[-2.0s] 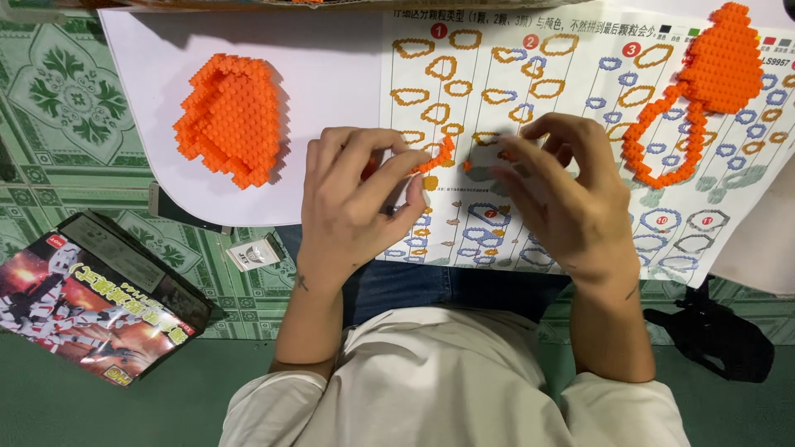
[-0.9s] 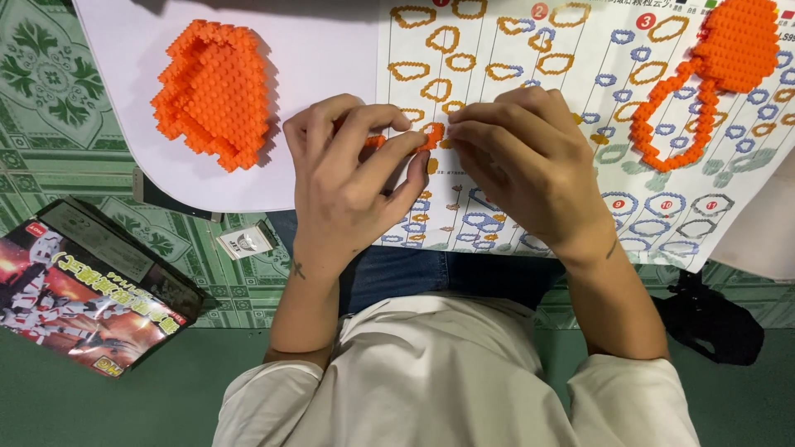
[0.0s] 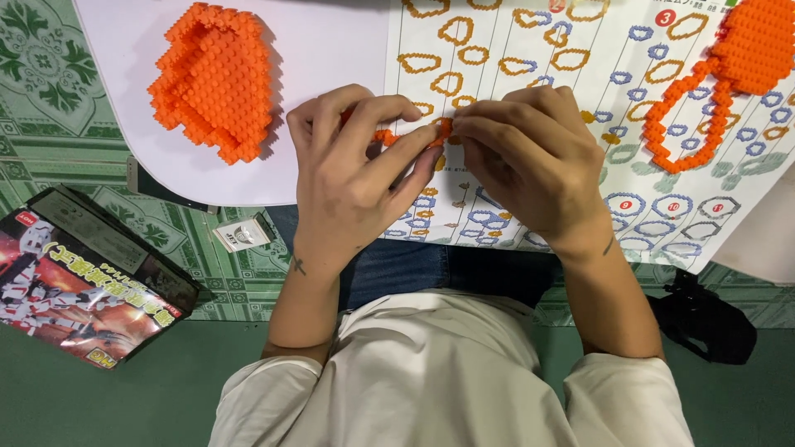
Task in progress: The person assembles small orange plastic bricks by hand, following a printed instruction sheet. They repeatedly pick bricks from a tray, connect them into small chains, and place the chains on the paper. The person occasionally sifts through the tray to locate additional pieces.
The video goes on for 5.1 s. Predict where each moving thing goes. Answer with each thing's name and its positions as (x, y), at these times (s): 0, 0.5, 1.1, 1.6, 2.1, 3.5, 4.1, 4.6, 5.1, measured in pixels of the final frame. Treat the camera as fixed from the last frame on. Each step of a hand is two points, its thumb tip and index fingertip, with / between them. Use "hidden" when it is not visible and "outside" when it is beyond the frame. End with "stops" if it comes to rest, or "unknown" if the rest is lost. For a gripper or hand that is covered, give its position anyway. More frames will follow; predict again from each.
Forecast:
curved chain of orange bricks: (395, 139) (391, 138) (389, 139) (389, 140) (390, 140) (412, 144) (407, 145) (425, 108) (411, 121)
left hand: (434, 147)/(434, 129) (430, 145)/(435, 128) (432, 147)/(433, 128) (431, 147)/(432, 129) (429, 150)/(433, 127) (437, 142)/(452, 109) (435, 146)/(447, 113) (447, 146)/(452, 146) (453, 163)/(447, 159)
right hand: (459, 130)/(457, 124) (458, 137)/(457, 131) (457, 133)/(456, 130) (456, 135)/(456, 136) (461, 139)/(452, 133) (518, 134)/(506, 128) (527, 136)/(537, 132) (531, 134)/(534, 129) (517, 150)/(512, 141)

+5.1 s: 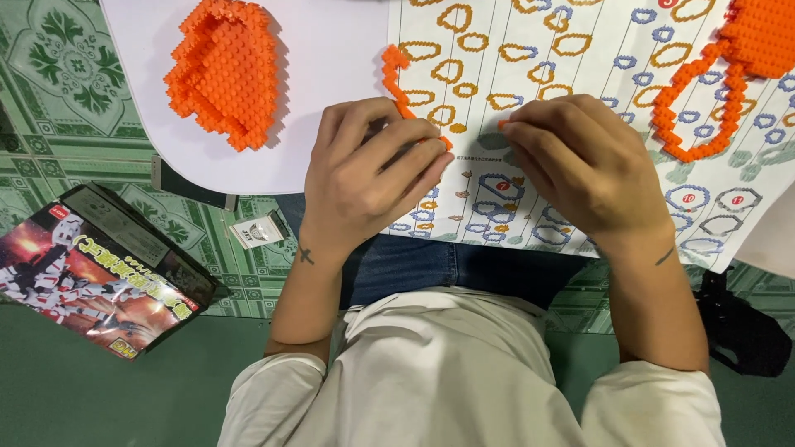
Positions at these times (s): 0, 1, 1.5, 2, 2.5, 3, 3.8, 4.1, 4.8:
curved chain of orange bricks: (402, 104) (422, 110) (420, 111) (420, 111) (419, 113) (419, 113) (414, 134) (411, 146) (416, 129)
small orange brick: (503, 125) (456, 149) (454, 149) (454, 149) (453, 149) (451, 151) hidden hidden hidden
left hand: (446, 146)/(438, 142) (445, 151)/(443, 146) (444, 152)/(443, 145) (444, 151)/(443, 143) (442, 153)/(441, 147) (441, 155)/(441, 146) (455, 153)/(439, 130) (448, 168)/(436, 119) (440, 157)/(445, 116)
right hand: (511, 135)/(505, 125) (468, 149)/(468, 150) (466, 151)/(469, 150) (468, 151)/(467, 149) (465, 157)/(469, 154) (461, 155)/(466, 149) unknown

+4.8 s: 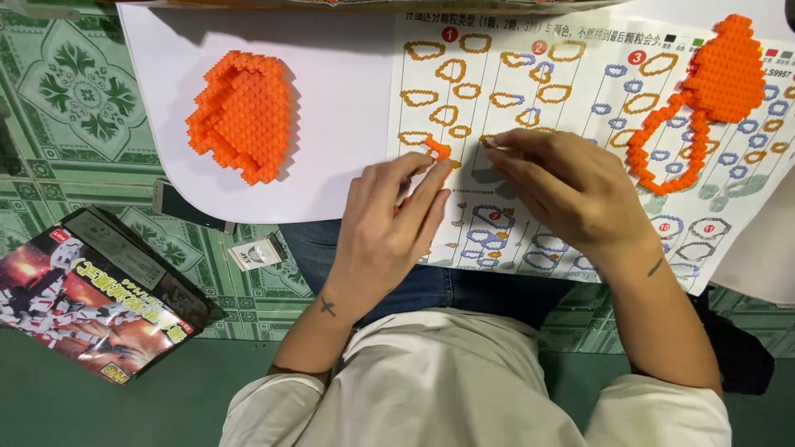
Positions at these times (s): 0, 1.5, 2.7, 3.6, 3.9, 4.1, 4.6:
curved chain of orange bricks: (420, 168) (422, 174) (428, 178) (435, 187) (439, 186) (440, 184) (446, 181)
small orange brick: (486, 142) (452, 147) (457, 155) hidden hidden hidden hidden
left hand: (442, 192)/(447, 157) (431, 194)/(443, 167) (432, 198)/(444, 171) (431, 220)/(448, 185) (407, 210)/(418, 184) (396, 209)/(405, 182) (397, 211)/(409, 186)
right hand: (503, 167)/(494, 154) (468, 167)/(459, 157) (506, 165)/(475, 146) (471, 171)/(458, 144) (475, 164)/(465, 142) (484, 157)/(470, 136) (485, 154)/(474, 132)

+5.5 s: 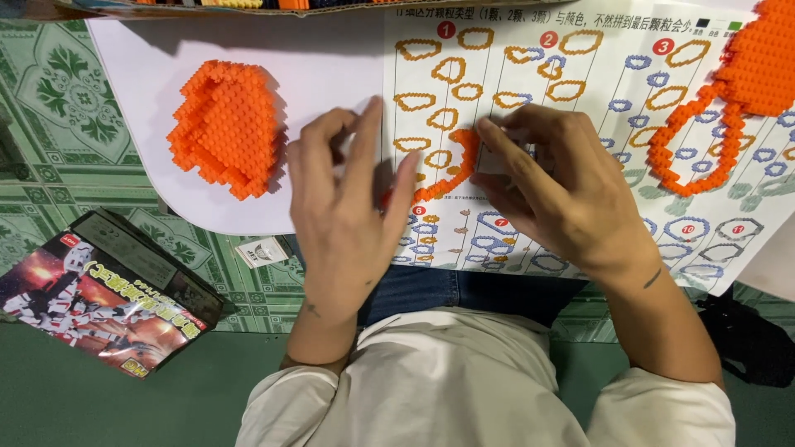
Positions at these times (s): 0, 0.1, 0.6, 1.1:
left hand: (415, 153)/(381, 102) (427, 146)/(398, 93) (425, 146)/(418, 104) (421, 139)/(412, 102)
right hand: (487, 171)/(481, 120) (481, 175)/(478, 122) (479, 171)/(472, 128) (487, 174)/(479, 141)

